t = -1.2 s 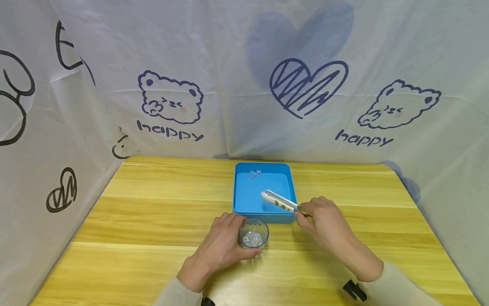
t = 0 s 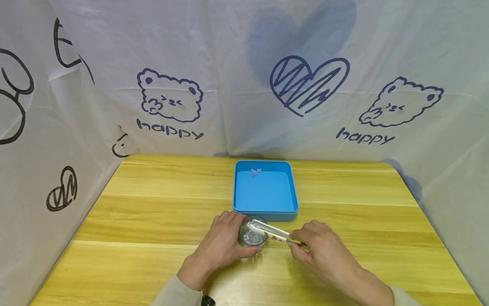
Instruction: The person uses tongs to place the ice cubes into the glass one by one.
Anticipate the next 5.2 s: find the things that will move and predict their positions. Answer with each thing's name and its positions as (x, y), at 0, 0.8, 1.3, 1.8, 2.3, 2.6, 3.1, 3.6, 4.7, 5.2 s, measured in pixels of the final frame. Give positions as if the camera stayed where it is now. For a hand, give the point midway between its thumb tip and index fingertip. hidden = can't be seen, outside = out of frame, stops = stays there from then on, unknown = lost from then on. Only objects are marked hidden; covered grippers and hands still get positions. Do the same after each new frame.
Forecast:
white tongs: (277, 234) (279, 234) (281, 219) (284, 193) (286, 184) (284, 178) (278, 176) (270, 175) (265, 178) (267, 178)
right hand: (286, 237) (287, 239) (291, 227) (293, 202) (293, 190) (290, 186) (284, 184) (276, 183) (271, 185) (272, 185)

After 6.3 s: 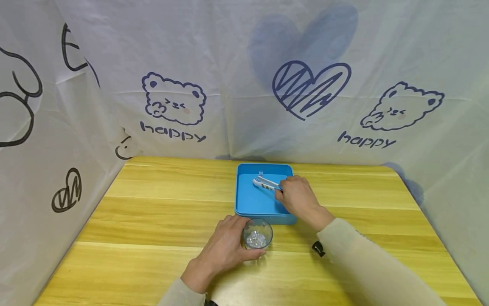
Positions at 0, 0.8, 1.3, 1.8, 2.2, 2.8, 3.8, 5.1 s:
white tongs: (272, 185) (278, 189) (279, 193) (274, 209) (273, 224) (276, 233) (278, 234) (290, 181)
clear ice cube: (258, 179) (262, 182) (260, 185) (251, 200) (248, 218) (250, 226) hidden hidden
right hand: (278, 192) (288, 196) (287, 200) (284, 214) (284, 227) (288, 235) (287, 237) (296, 188)

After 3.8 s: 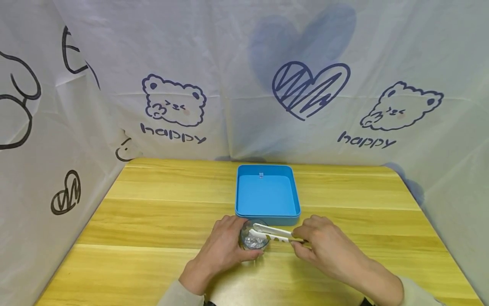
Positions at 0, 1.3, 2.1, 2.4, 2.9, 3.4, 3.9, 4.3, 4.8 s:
white tongs: (279, 235) (290, 181) (282, 180) (278, 182) stops
right hand: (288, 238) (297, 188) (285, 189) (282, 190) (278, 189) (279, 190) stops

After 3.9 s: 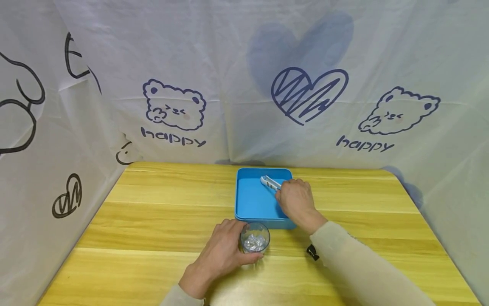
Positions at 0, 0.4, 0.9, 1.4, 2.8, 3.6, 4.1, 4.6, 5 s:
white tongs: (276, 186) (276, 186) (277, 185) (281, 186) (285, 218) (279, 246) (279, 247) (283, 240) (324, 201)
clear ice cube: (264, 178) (264, 178) (266, 178) (268, 177) (263, 207) (252, 236) (252, 236) hidden hidden
right hand: (279, 193) (280, 193) (281, 194) (285, 194) (295, 225) (287, 249) (287, 249) (291, 245) (327, 213)

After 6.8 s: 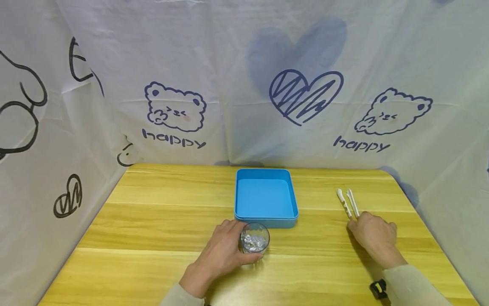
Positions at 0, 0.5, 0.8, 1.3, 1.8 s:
clear drinking glass: (254, 241) (253, 241) (244, 241) (208, 225) (198, 213)
left hand: (254, 236) (253, 238) (244, 238) (211, 221) (199, 209)
right hand: (350, 224) (350, 222) (349, 217) (326, 216) (315, 223)

